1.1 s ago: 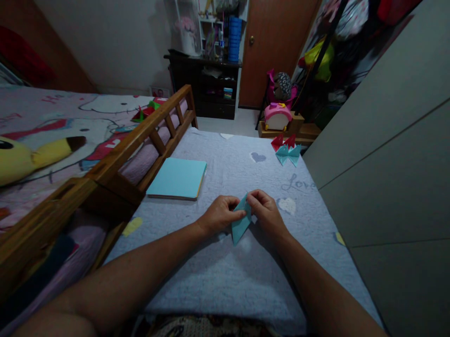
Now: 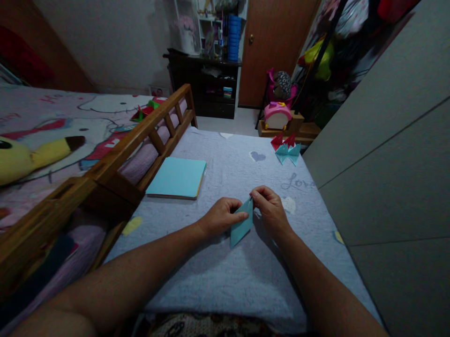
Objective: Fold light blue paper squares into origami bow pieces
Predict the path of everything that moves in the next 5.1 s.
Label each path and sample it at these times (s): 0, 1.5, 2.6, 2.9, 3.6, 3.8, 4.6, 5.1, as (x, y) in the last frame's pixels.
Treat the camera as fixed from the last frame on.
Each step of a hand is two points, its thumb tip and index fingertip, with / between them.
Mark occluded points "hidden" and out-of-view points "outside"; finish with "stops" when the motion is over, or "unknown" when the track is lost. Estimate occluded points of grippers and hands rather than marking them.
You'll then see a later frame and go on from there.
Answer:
folded light blue origami paper: (242, 223) (244, 219) (243, 211) (241, 208) (240, 213) stops
left hand: (250, 216)/(243, 220) (252, 214)/(244, 220) (249, 206)/(246, 210) (241, 201)/(240, 190) (237, 216)/(238, 216) (235, 216)/(237, 219) (233, 216)/(239, 214) (236, 218)/(237, 211)
right hand: (252, 193)/(253, 199) (250, 198)/(249, 197) (250, 197)/(250, 190) (246, 201)/(252, 194) (243, 207)/(236, 206) (244, 210)/(235, 207) (246, 211)/(238, 197) (238, 224)/(237, 197)

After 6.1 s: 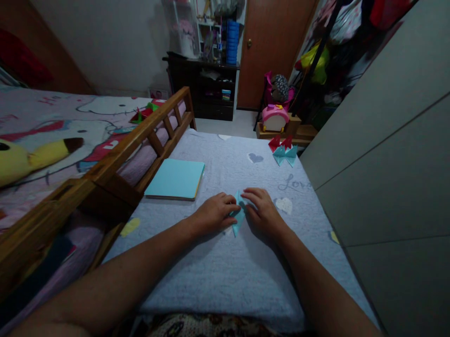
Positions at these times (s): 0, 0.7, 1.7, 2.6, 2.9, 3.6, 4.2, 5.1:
left hand: (237, 221)/(241, 212) (224, 218)/(230, 217) (232, 214)/(235, 213) (232, 205)/(231, 206) (232, 204)/(230, 206) (236, 216)/(238, 216) (232, 207)/(232, 207) (232, 207)/(238, 196)
right hand: (247, 206)/(239, 195) (244, 212)/(235, 212) (245, 212)/(241, 215) (242, 204)/(244, 208) (242, 203)/(245, 208) (243, 203)/(246, 206) (241, 205)/(246, 204) (237, 206)/(246, 202)

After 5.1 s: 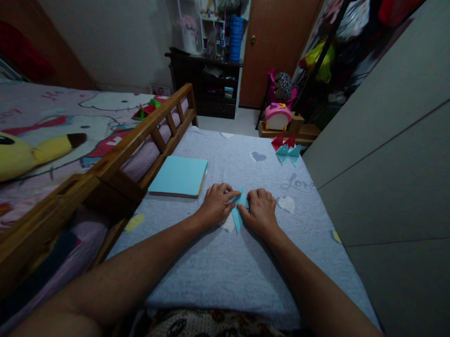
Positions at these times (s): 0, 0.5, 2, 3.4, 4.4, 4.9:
left hand: (234, 205)/(240, 195) (233, 205)/(239, 196) (237, 215)/(238, 215) stops
right hand: (240, 204)/(248, 201) (245, 204)/(251, 193) (245, 210)/(236, 201) (245, 204)/(240, 192) (246, 202)/(242, 190) (244, 214)/(236, 202)

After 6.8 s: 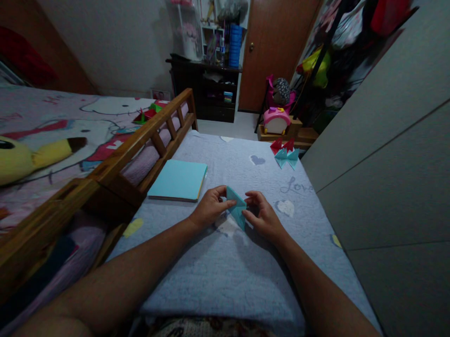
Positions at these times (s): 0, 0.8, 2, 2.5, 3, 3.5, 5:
folded light blue origami paper: (237, 207) (245, 202) (240, 203) stops
left hand: (238, 203)/(236, 200) (240, 201)/(233, 198) (232, 209)/(233, 210) (234, 205)/(231, 207) (233, 205)/(234, 203) (239, 211)/(241, 212) (233, 206)/(235, 204)
right hand: (244, 212)/(245, 197) (241, 210)/(244, 207) (246, 213)/(242, 213) (246, 204)/(245, 209) (246, 205)/(248, 210) (246, 204)/(248, 209) (239, 207)/(241, 208)

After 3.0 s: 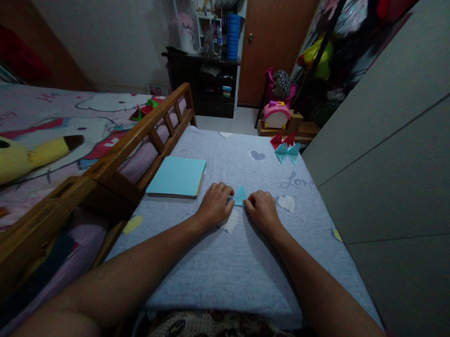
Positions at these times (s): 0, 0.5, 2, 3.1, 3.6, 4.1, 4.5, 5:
left hand: (233, 200)/(234, 199) (239, 207)/(241, 207) (233, 202)/(235, 200) (234, 201)/(235, 200) (238, 215)/(242, 211) (237, 216)/(238, 214) (238, 215)/(239, 214) (230, 217)/(233, 213)
right hand: (246, 200)/(248, 205) (246, 200)/(248, 205) (239, 203)/(241, 204) (245, 208)/(236, 205) (246, 209)/(237, 202) (245, 204)/(238, 194) (247, 212)/(237, 201) (247, 214)/(236, 205)

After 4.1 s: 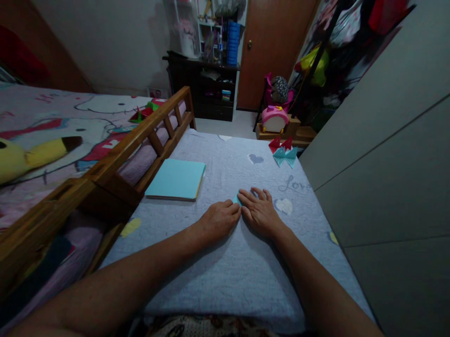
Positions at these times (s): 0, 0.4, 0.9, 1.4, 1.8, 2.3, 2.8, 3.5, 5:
left hand: (235, 219)/(236, 217) (236, 218)/(238, 217) (228, 220)/(231, 216) (226, 220)/(229, 216) (226, 221)/(227, 219) (229, 215)/(226, 216) (228, 207)/(232, 208) (233, 205)/(235, 196) (238, 206)/(239, 207)
right hand: (243, 207)/(237, 197) (245, 215)/(236, 204) (245, 217)/(235, 208) (248, 225)/(234, 213) (252, 224)/(240, 215) (254, 212)/(249, 213) (248, 210)/(244, 211) (243, 212)/(243, 201) (246, 204)/(244, 204)

